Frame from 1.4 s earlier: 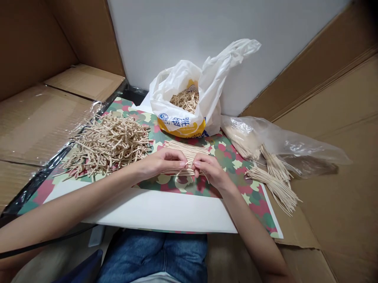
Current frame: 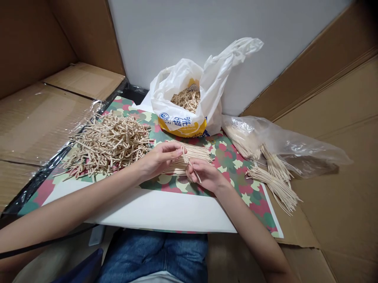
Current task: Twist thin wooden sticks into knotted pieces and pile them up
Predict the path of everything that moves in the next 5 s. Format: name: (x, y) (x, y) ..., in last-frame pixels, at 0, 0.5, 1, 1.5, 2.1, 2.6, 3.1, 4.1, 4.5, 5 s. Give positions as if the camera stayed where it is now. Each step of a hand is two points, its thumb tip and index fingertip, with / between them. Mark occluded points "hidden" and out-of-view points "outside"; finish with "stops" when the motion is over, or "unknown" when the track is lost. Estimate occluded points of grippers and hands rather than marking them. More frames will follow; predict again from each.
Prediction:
thin pale wooden stick: (190, 164) (185, 158) (187, 162) (190, 167) (189, 162) (188, 173) (188, 164) (189, 167) (186, 170) (185, 172)
left hand: (184, 152)/(186, 153) (183, 150)/(181, 154) (189, 160)/(189, 165) (189, 172)/(188, 175) (183, 160)/(180, 162) (182, 167)/(179, 170) (184, 162)/(182, 164) (192, 164)/(187, 168) (187, 170)/(185, 173) (186, 175)/(182, 177)
right hand: (192, 166)/(191, 172) (194, 165)/(196, 167) (193, 163)/(192, 164) (198, 160)/(196, 162) (209, 164)/(208, 167) (204, 161)/(199, 179) (197, 171)/(196, 174) (192, 165)/(195, 170) (188, 172)/(189, 177) (187, 174)/(188, 179)

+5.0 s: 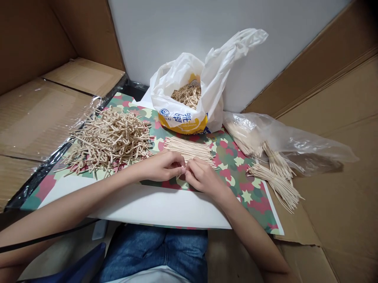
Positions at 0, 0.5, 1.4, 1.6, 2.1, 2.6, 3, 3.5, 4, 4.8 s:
thin pale wooden stick: (185, 169) (185, 169) (191, 164) (192, 163) (189, 159) (190, 158) (190, 159) (188, 157) (216, 147) (186, 174)
left hand: (186, 171)/(183, 174) (187, 167)/(185, 173) (192, 164)/(189, 166) (191, 162)/(188, 166) (190, 160)/(190, 163) (192, 159)/(191, 161) (191, 159)/(189, 163) (191, 156)/(189, 161) (189, 155)/(185, 160) (185, 171)/(183, 175)
right hand: (187, 170)/(189, 176) (190, 169)/(192, 173) (191, 162)/(194, 165) (200, 156)/(199, 155) (192, 162)/(192, 165) (193, 161)/(194, 164) (193, 161)/(194, 164) (192, 159)/(191, 159) (220, 145)/(223, 141) (188, 177)/(192, 182)

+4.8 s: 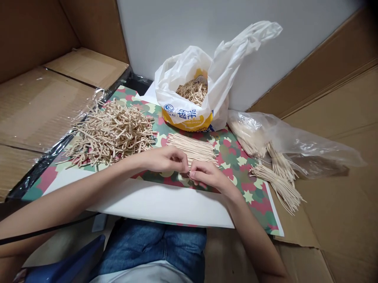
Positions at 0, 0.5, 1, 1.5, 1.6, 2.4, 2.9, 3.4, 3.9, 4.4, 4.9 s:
thin pale wooden stick: (189, 171) (195, 164) (196, 164) (193, 160) (194, 160) (197, 156) (195, 160) (196, 164) (197, 162) (194, 163) (192, 162)
left hand: (188, 168)/(186, 172) (195, 163)/(199, 163) (195, 157)/(196, 160) (196, 155)/(197, 157) (197, 156)/(198, 156) (188, 146)/(188, 145) (195, 161)/(196, 166) (198, 165)/(198, 169) (199, 162)/(194, 162) (193, 162)/(193, 163) (189, 161)/(189, 163)
right hand: (191, 175)/(194, 180) (197, 166)/(196, 174) (193, 160)/(189, 165) (193, 158)/(191, 161) (193, 158)/(191, 161) (207, 161)/(208, 165) (199, 159)/(199, 162) (199, 162)/(201, 165) (200, 161)/(201, 166) (197, 162)/(199, 167) (195, 164)/(196, 168)

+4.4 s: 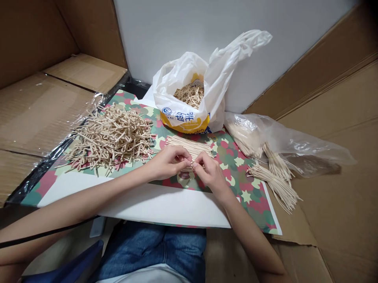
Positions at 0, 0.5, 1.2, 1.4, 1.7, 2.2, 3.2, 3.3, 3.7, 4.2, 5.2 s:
thin pale wooden stick: (192, 164) (190, 163) (184, 152) (183, 153) (185, 163) (188, 161) (193, 160) (192, 162) (193, 162) (191, 163) (193, 165)
left hand: (191, 163)/(191, 164) (187, 163)/(188, 164) (187, 146)/(182, 151) (188, 147)/(181, 155) (191, 154)/(185, 159) (184, 144)/(180, 148) (194, 157)/(190, 165) (195, 157)/(190, 162) (192, 160)/(192, 162) (189, 161)/(189, 164) (191, 167)/(194, 163)
right hand: (195, 163)/(197, 168) (193, 165)/(195, 170) (197, 160)/(199, 162) (196, 161)/(196, 162) (191, 158)/(187, 162) (192, 163)/(192, 171) (196, 160)/(197, 164) (196, 162)/(197, 166) stops

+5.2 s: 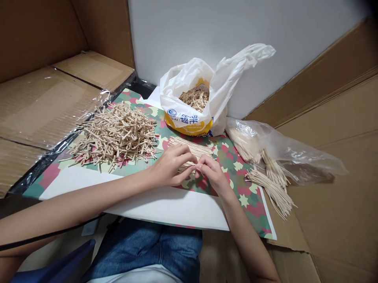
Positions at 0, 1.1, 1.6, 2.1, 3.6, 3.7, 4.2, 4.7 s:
thin pale wooden stick: (196, 167) (194, 160) (196, 161) (193, 160) (190, 164) (190, 164) (191, 160) (190, 167)
left hand: (194, 168)/(196, 165) (192, 161)/(191, 164) (195, 159)/(194, 163) (194, 158)/(192, 161) (193, 159)/(188, 160) (192, 159)/(187, 160) (198, 165)/(195, 163) (196, 174)/(194, 170)
right hand: (198, 165)/(199, 170) (195, 164)/(196, 169) (199, 162)/(199, 165) (196, 162)/(196, 161) (192, 168)/(193, 173) (192, 168)/(193, 173) (195, 168)/(195, 173) (197, 168)/(195, 178)

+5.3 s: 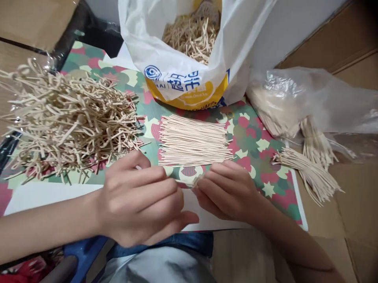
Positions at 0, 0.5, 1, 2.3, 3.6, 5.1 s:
thin pale wooden stick: (190, 185) (193, 181) (192, 182) (193, 187) (194, 200) hidden
left hand: (184, 212)/(177, 201) (188, 191)/(190, 185) (179, 191)/(186, 189) (188, 199)/(191, 189) (186, 198)/(175, 214) unknown
right hand: (198, 189)/(206, 196) (197, 187)/(201, 197) (198, 190)/(205, 202) (195, 193)/(202, 207) (201, 201)/(212, 217) (244, 152)/(237, 152)

